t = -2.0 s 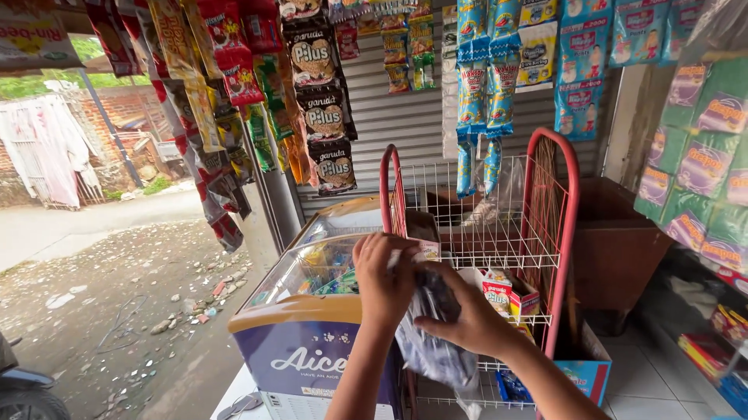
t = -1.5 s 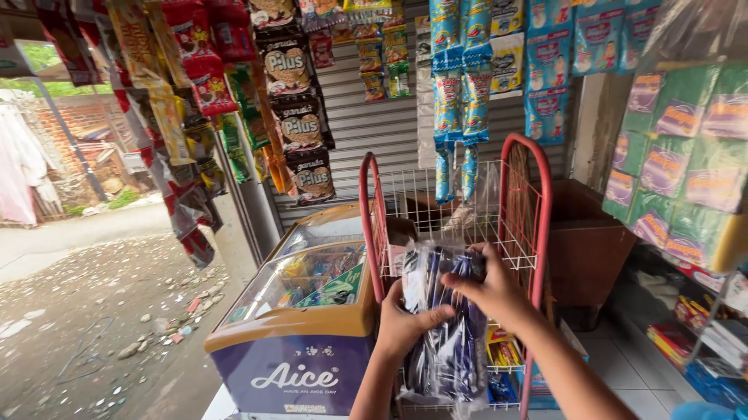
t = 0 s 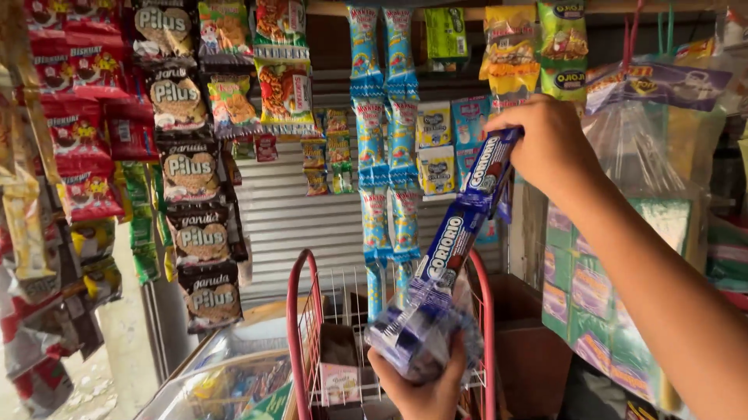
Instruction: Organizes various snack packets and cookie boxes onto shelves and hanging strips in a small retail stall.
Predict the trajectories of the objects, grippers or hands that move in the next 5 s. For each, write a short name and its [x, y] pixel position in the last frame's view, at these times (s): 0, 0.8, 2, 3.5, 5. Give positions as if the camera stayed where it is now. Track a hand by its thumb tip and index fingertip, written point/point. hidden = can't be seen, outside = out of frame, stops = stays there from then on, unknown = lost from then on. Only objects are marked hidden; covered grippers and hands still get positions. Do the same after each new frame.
clear plastic bag of blue cookie packs: [421, 336] [364, 282] [298, 282] [354, 271] [370, 272]
light blue Maksor snack strip: [369, 157] [369, 157] [342, 138] [330, 129] [330, 129]
light blue Maksor snack strip: [402, 157] [402, 157] [402, 157] [410, 120] [364, 131]
left hand: [459, 339]/[395, 324] [375, 269]/[358, 249] [312, 275]/[291, 254] [363, 258]/[341, 234] [381, 268]/[359, 244]
right hand: [520, 141]/[485, 124] [391, 90]/[393, 73] [341, 121]/[352, 76] outside [449, 22]/[461, 29]

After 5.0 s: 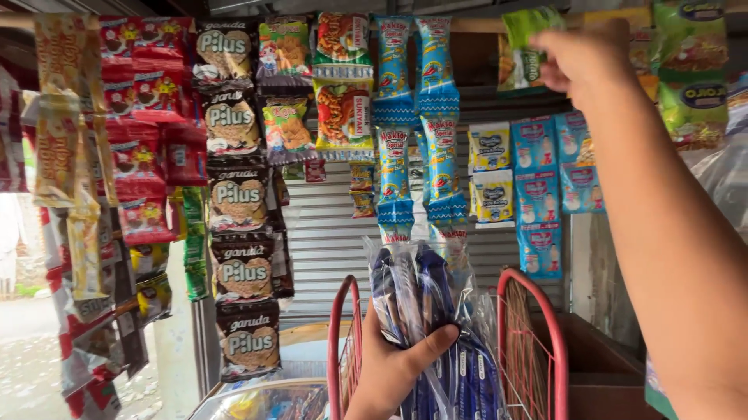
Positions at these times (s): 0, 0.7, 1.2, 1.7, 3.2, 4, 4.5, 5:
clear plastic bag of blue cookie packs: [435, 333] [452, 321] [544, 297] [570, 281] [559, 329] [487, 326] [483, 202] [480, 203]
dark blue Goriorio cookie strip: hidden hidden hidden hidden outside [571, 212] [533, 31] [505, 67]
small green snack packets: [528, 49] [678, 9] outside outside hidden [746, 17] stops
left hand: [450, 331]/[421, 295] [474, 326]/[441, 289] [569, 309]/[536, 266] [595, 291]/[559, 256] [566, 309]/[537, 286] [500, 323]/[473, 291] [501, 197]/[462, 171] [498, 188]/[459, 166]

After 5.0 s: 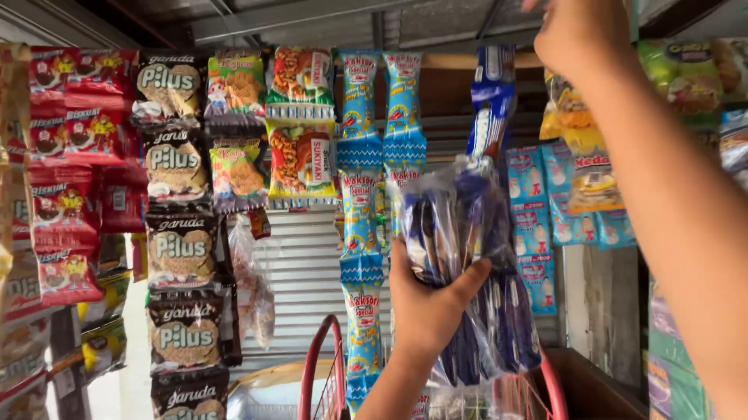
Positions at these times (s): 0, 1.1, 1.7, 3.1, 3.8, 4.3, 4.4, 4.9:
clear plastic bag of blue cookie packs: [465, 274] [463, 397] [462, 404] outside outside outside outside outside
dark blue Goriorio cookie strip: [491, 117] [487, 195] [472, 192] [467, 331] stops
dark blue Goriorio cookie strip: hidden hidden hidden outside outside [607, 414] [599, 364] [577, 262]
left hand: [485, 259]/[442, 229] [491, 418]/[432, 381] outside/[425, 396] outside outside outside outside outside
right hand: [556, 23]/[539, 12] [478, 195]/[508, 160] [458, 84]/[459, 49] outside outside [605, 335]/[609, 335] [609, 295]/[615, 292] [664, 150]/[669, 156]

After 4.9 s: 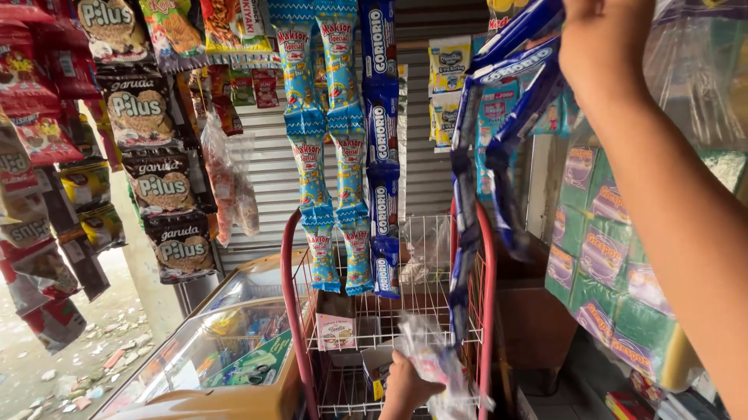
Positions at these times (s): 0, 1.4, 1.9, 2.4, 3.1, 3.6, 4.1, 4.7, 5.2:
dark blue Goriorio cookie strip: [485, 105] [467, 31] [429, 61] [433, 54] [408, 83] [416, 116] stops
yellow Medan snack strip: [505, 14] [505, 14] [505, 14] [505, 14] [505, 14] outside outside outside outside
left hand: [440, 385]/[407, 355] [485, 83]/[462, 51] outside/[460, 2] outside outside [419, 4]/[416, 0] [418, 59]/[417, 52] [451, 63]/[447, 53] [480, 62]/[478, 49]

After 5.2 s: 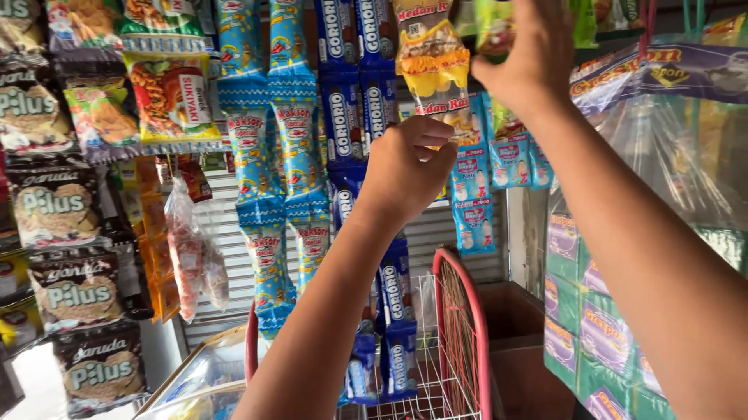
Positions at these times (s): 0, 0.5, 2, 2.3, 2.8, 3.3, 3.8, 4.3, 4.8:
small green snack packets: [614, 16] [591, 9] hidden hidden hidden hidden hidden hidden hidden
left hand: [451, 147]/[448, 133] [466, 149]/[463, 132] outside outside outside outside outside outside outside
right hand: [482, 57]/outside [585, 24]/outside [202, 399]/[205, 365] outside outside outside outside outside outside

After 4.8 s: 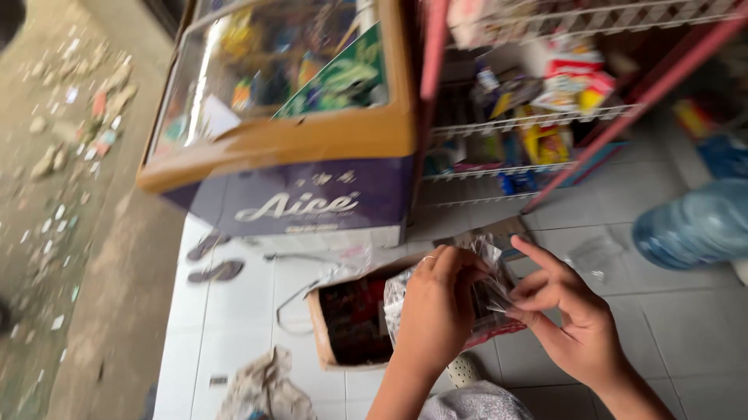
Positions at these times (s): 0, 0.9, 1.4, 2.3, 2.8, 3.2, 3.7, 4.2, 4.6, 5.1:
clear wafer bag with red label: [456, 301] hidden hidden hidden outside outside outside hidden hidden hidden
left hand: [467, 276]/[474, 268] outside unknown
right hand: [512, 311]/[524, 305] outside unknown

